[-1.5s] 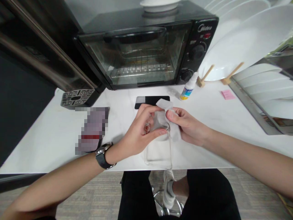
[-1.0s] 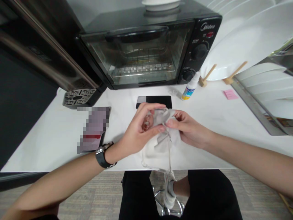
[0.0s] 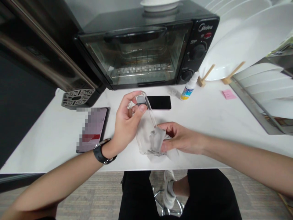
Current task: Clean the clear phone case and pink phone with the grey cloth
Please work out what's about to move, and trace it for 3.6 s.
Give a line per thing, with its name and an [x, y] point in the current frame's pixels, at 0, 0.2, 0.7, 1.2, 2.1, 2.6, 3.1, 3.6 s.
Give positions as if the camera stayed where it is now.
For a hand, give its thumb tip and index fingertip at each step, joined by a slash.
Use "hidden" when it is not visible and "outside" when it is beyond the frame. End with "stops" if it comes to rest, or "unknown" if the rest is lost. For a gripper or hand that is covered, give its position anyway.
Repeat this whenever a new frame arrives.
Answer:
clear phone case: [147, 125] [153, 145] [148, 129] [147, 128] [149, 137] [147, 132] [147, 132] [153, 143]
grey cloth: [157, 141] [163, 134] [157, 143] [159, 154] [158, 141] [159, 155] [157, 148] [163, 130]
left hand: [150, 106]/[145, 97] [164, 120]/[162, 110] [154, 109]/[150, 100] [151, 106]/[145, 98] [161, 114]/[157, 106] [154, 106]/[149, 100] [154, 110]/[148, 103] [163, 120]/[158, 112]
right hand: [160, 154]/[158, 144] [161, 131]/[159, 128] [159, 163]/[159, 147] [161, 168]/[166, 148] [163, 142]/[161, 137] [161, 176]/[160, 156] [158, 163]/[158, 152] [162, 133]/[157, 130]

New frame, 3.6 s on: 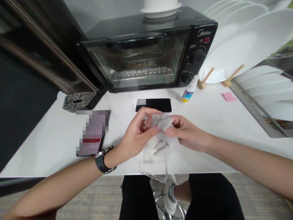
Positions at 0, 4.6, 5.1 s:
grey cloth: [163, 134] [166, 127] [163, 137]
left hand: [163, 124]/[158, 116] [165, 125]/[164, 121] [161, 119]/[159, 116]
right hand: [162, 137]/[157, 133] [162, 123]/[163, 125] [158, 131]/[161, 134]

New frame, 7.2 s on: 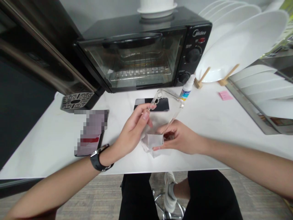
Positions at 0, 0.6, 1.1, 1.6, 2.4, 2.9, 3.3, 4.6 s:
clear phone case: [163, 117] [153, 117] [148, 113] [145, 109] [148, 114] [148, 113] [151, 121] [152, 121]
grey cloth: [155, 143] [173, 106] [170, 107] [167, 108] [170, 113] [171, 114] [171, 118] hidden
left hand: [150, 113]/[156, 109] [145, 112]/[149, 105] [139, 106]/[147, 100] [138, 106]/[140, 94] [140, 108]/[149, 98] [142, 105]/[148, 95] [149, 115]/[158, 105] [153, 119]/[160, 111]
right hand: [151, 156]/[161, 149] [175, 96]/[173, 108] unknown

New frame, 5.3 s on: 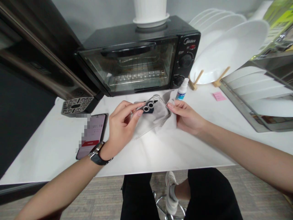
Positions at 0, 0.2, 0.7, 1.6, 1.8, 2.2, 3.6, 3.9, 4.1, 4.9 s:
clear phone case: [148, 116] [150, 121] [147, 119] [148, 124] [148, 123] [148, 122] [149, 117] [148, 118] [149, 123] [149, 124]
grey cloth: [168, 112] [167, 114] [170, 112] [165, 118] [167, 116] [172, 114] [171, 110] [168, 110] [167, 121] [168, 120]
left hand: [143, 110]/[148, 105] [148, 117]/[154, 110] [146, 114]/[150, 107] [148, 116]/[152, 109] [152, 120]/[155, 111] [146, 115]/[150, 109] [142, 111]/[146, 105] [143, 113]/[148, 105] [149, 119]/[154, 111] [149, 119]/[156, 112]
right hand: [167, 106]/[167, 111] [165, 106]/[165, 114] [167, 103]/[166, 107] [162, 111]/[164, 115] [167, 105]/[168, 115] [167, 109]/[165, 111] [165, 105]/[165, 108] [164, 107]/[163, 108] [165, 103]/[163, 115] [163, 104]/[163, 116]

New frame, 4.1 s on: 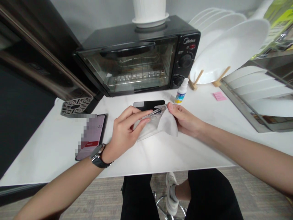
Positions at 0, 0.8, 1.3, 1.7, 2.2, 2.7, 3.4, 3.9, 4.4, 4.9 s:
grey cloth: [167, 122] [167, 121] [169, 112] [169, 114] [169, 116] [167, 114] [169, 115] [167, 114] [168, 115] [167, 112]
left hand: [149, 120]/[154, 112] [149, 120]/[156, 112] [147, 117]/[152, 110] [147, 117]/[152, 111] [148, 118]/[153, 112] [145, 115]/[150, 108] [147, 116]/[152, 110] [148, 116]/[153, 110] [143, 113]/[149, 108] [144, 114]/[149, 108]
right hand: [164, 104]/[163, 115] [163, 104]/[162, 116] [163, 104]/[163, 108] [163, 105]/[162, 111] [164, 106]/[163, 113] [166, 109]/[165, 112] [165, 110]/[164, 114] [164, 106]/[164, 110] [167, 111]/[163, 110] [165, 109]/[162, 111]

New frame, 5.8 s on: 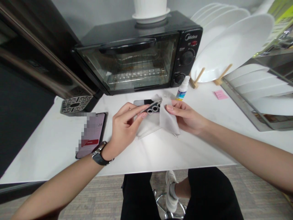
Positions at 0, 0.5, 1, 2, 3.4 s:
clear phone case: [149, 119] [148, 118] [148, 117] [150, 125] [150, 121]
left hand: [147, 114]/[152, 106] [145, 111]/[148, 105] [145, 109]/[148, 106] [150, 116]/[154, 112] [148, 115]/[151, 110]
right hand: [164, 108]/[164, 112] [165, 108]/[160, 108] [167, 105]/[162, 107] [164, 101]/[162, 113] [166, 103]/[164, 108]

